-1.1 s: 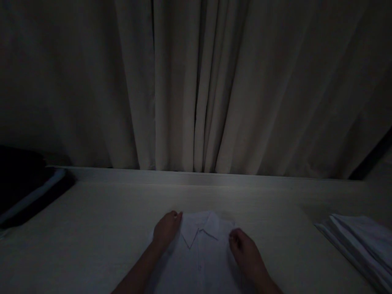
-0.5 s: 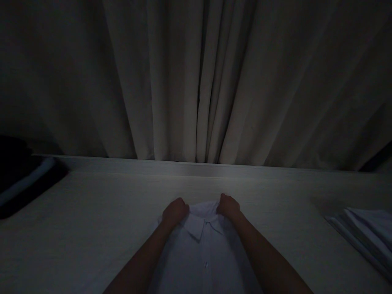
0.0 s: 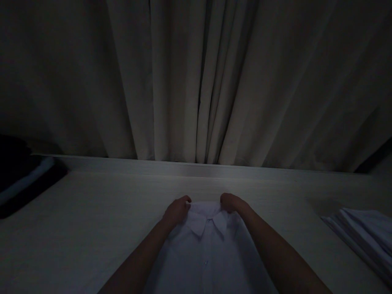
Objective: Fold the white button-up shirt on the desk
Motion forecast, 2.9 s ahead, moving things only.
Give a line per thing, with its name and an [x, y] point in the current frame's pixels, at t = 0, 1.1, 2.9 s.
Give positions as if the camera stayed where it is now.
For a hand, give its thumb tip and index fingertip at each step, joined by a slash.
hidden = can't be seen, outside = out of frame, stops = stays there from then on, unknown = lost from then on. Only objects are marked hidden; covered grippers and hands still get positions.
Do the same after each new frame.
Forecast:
white button-up shirt: [206, 257] [207, 263] [208, 265]
left hand: [189, 205]/[190, 203] [189, 199]/[186, 200] [170, 205]/[166, 207]
right hand: [218, 207]/[222, 205] [218, 201]/[222, 205] [249, 205]/[249, 205]

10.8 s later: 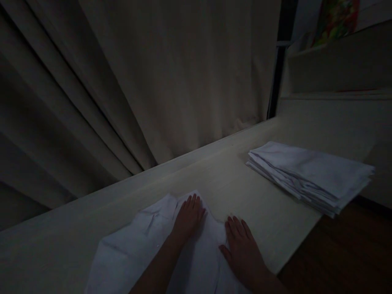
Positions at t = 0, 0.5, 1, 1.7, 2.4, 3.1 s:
white button-up shirt: [165, 261] [186, 257] [176, 262] [179, 271] [171, 271] [178, 264]
left hand: [203, 211]/[199, 200] [209, 204]/[202, 194] [221, 244]/[219, 245] [182, 252]/[176, 259] [164, 248]/[163, 257] [197, 191]/[194, 196]
right hand: [221, 245]/[225, 223] [229, 244]/[232, 223] [232, 227]/[231, 222] [231, 229]/[227, 229] [233, 231]/[228, 231] [233, 233]/[228, 232]

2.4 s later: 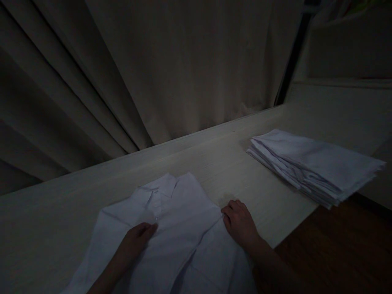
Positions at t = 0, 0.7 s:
white button-up shirt: [162, 247] [170, 241]
left hand: [157, 226]/[155, 234] [193, 174]/[190, 179]

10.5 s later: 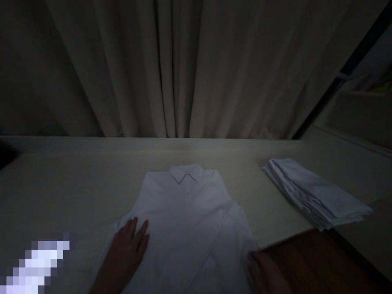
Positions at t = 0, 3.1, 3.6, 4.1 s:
white button-up shirt: [184, 237] [172, 213] stops

